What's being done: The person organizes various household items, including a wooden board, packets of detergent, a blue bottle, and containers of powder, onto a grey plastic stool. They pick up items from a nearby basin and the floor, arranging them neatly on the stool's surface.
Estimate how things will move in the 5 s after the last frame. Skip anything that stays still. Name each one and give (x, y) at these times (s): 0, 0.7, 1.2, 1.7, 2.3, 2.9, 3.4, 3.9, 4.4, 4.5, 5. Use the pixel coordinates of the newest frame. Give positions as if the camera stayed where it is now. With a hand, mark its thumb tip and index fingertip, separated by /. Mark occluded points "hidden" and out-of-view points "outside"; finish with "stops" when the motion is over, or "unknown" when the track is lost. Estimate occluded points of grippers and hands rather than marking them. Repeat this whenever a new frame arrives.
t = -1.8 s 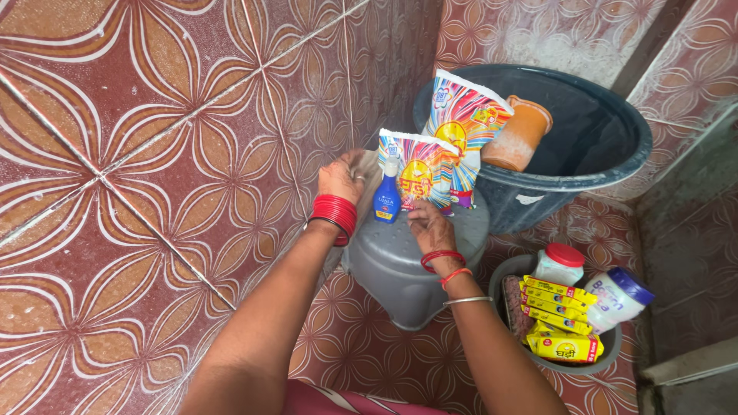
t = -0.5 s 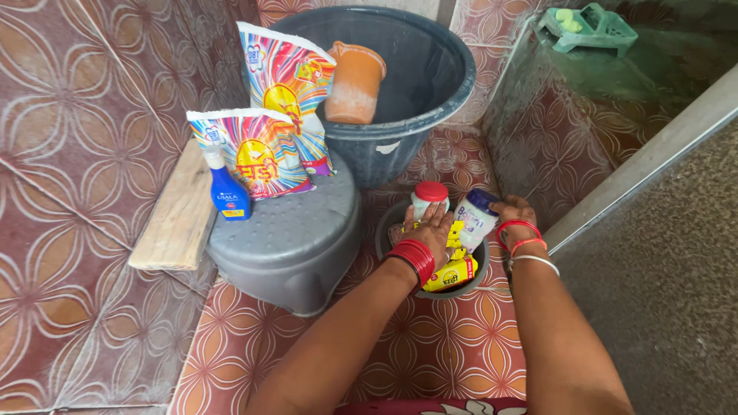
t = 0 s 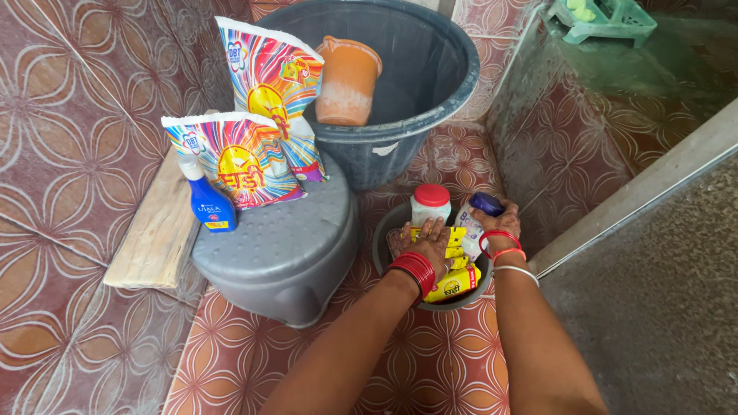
yellow soap bar packet: (454, 232) (454, 232) (454, 232) (454, 232) (454, 232) (447, 230) (436, 233) (363, 205) (240, 236) (236, 247) (182, 255)
left hand: (451, 261)/(446, 227) (441, 256)/(438, 227) (429, 258)/(423, 223) (398, 253)/(391, 222) (406, 261)/(404, 223) (441, 258)/(445, 221) (441, 238)/(438, 228) (347, 195)/(347, 184) (184, 228)/(179, 214) (171, 233)/(161, 220) (199, 271)/(161, 229)
right hand: (472, 213)/(505, 203) (480, 213)/(517, 207) (477, 213)/(520, 205) (424, 209)/(441, 184) (449, 184)/(479, 162) (468, 219)/(506, 201) (482, 185)/(498, 172) (389, 173)/(363, 180) (266, 254)/(263, 237) (263, 259)/(255, 228) (229, 264)/(203, 229)

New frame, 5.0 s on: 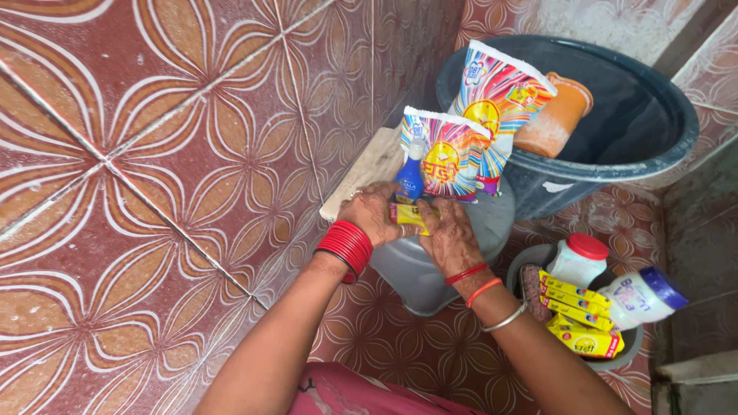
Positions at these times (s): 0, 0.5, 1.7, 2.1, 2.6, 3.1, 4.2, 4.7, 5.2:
wooden board: (367, 171) (367, 171) (367, 171) (367, 171) (367, 171) (374, 176) (374, 187) stops
yellow soap bar packet: (409, 214) (357, 176) (377, 152) (376, 151) (374, 153) (378, 159) stops
left hand: (413, 231)/(397, 189) (363, 196)/(334, 175) (384, 176)/(346, 149) (363, 167)/(354, 155) (367, 172)/(365, 158) (373, 171)/(369, 160) (350, 171)/(347, 159) (366, 174)/(351, 164) (357, 180)/(351, 162)
right hand: (422, 236)/(420, 201) (383, 212)/(388, 179) (382, 233)/(385, 195) (382, 234)/(386, 197) (380, 238)/(386, 200) (369, 219)/(361, 216) (467, 207)/(470, 208) (492, 225)/(517, 223) (492, 223)/(517, 221)

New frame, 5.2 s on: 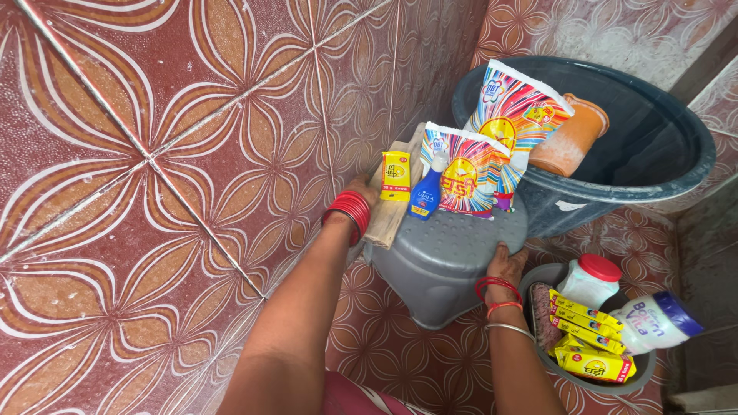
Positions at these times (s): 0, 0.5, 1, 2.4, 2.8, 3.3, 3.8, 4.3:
left hand: (370, 193)/(364, 175) (386, 188)/(382, 168) (402, 193)/(397, 173) (453, 208)/(464, 163) (587, 328)/(585, 290) (555, 323)/(568, 301) (551, 316)/(554, 297) (548, 303)/(552, 278)
right hand: (503, 242)/(528, 242) (494, 238)/(527, 227) (433, 241)/(449, 211) (481, 258)/(493, 233) (587, 319)/(622, 315) (576, 328)/(612, 325) (572, 324)/(598, 325) (621, 304)/(629, 290)

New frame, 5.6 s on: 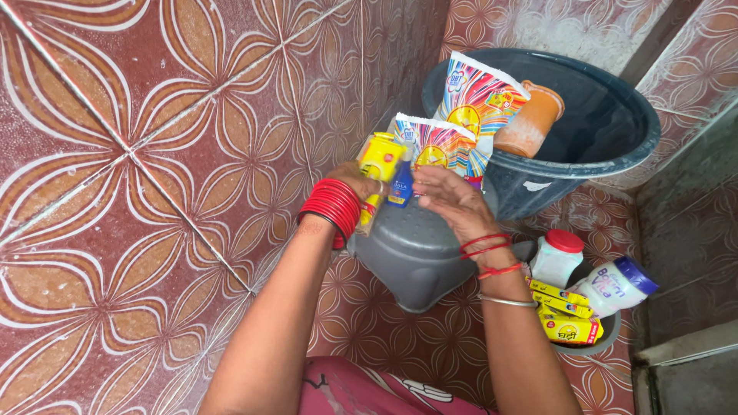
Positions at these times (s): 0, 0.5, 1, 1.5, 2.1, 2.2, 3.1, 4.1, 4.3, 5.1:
yellow soap bar packet: (382, 158) (357, 190) (361, 181) (370, 175) (369, 188) stops
Bournvita jar with purple lid: (612, 287) (612, 287) (612, 287) (612, 287) (612, 287) (612, 287) (609, 288) (607, 288) (606, 285) (621, 274)
left hand: (386, 193)/(367, 183) (369, 202)/(352, 202) (365, 201)/(336, 182) (378, 200)/(350, 182) (356, 163)/(330, 160) (360, 155)/(337, 141) (557, 289)/(549, 265) (552, 311)/(573, 290) (551, 313)/(570, 289) (543, 319)/(570, 295)
right hand: (424, 202)/(421, 172) (381, 234)/(388, 208) (379, 246)/(389, 212) (383, 243)/(388, 211) (412, 223)/(412, 208) (436, 213)/(436, 201) (614, 295)/(623, 306) (599, 280)/(659, 303) (590, 282)/(652, 299) (611, 271)/(670, 271)

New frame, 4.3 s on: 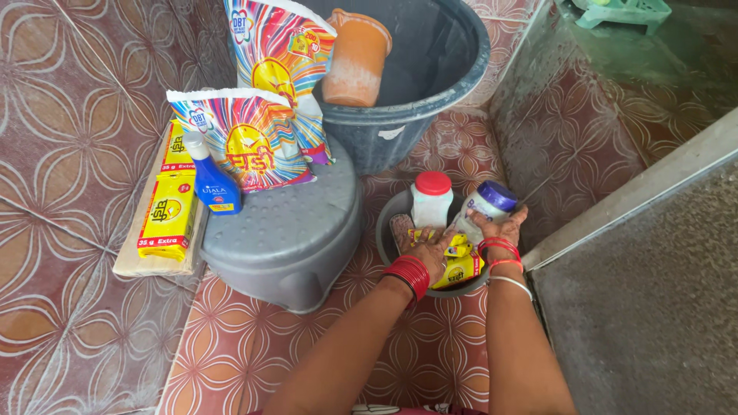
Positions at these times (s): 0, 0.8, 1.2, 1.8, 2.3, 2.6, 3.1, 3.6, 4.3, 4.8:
Bournvita jar with purple lid: (483, 212) (491, 199) (513, 172) (398, 138) (319, 159) (318, 151) (322, 142) stops
left hand: (442, 261)/(453, 229) (437, 270)/(455, 235) (440, 279)/(451, 250) (346, 217)/(343, 212) (317, 222)/(306, 180) (312, 212)/(300, 170) (313, 207)/(292, 163) (364, 249)/(349, 227) (412, 254)/(410, 215) (406, 250)/(406, 213)
right hand: (470, 213)/(527, 207) (484, 197)/(533, 178) (511, 165)/(563, 144) (413, 135)/(451, 88) (316, 181)/(345, 98) (333, 203)/(358, 129) (329, 202)/(345, 140) (461, 177)/(477, 160) (428, 199)/(452, 173) (422, 198)/(447, 176)

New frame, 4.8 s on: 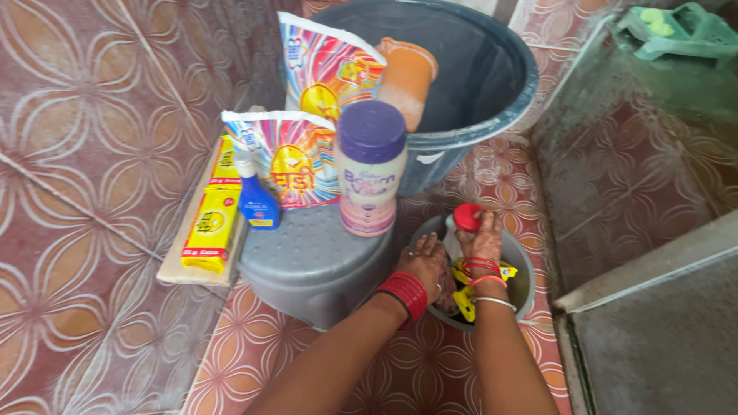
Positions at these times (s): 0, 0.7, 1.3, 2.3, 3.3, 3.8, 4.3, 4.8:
white powder jar with red lid: (465, 228) (491, 207) (388, 290) (294, 204) (308, 200) stops
left hand: (436, 283)/(439, 245) (436, 286)/(442, 244) (346, 334)/(348, 287) (299, 230)/(259, 181) (310, 253)/(256, 224) (382, 304)/(382, 286) (463, 315)/(447, 277) (470, 318)/(447, 287)
right hand: (455, 230)/(483, 210) (490, 193)/(538, 171) (398, 270)/(434, 201) (381, 245)/(403, 235) (382, 255)/(398, 233) (438, 237)/(447, 233) (496, 284)/(497, 279) (481, 260)/(487, 245)

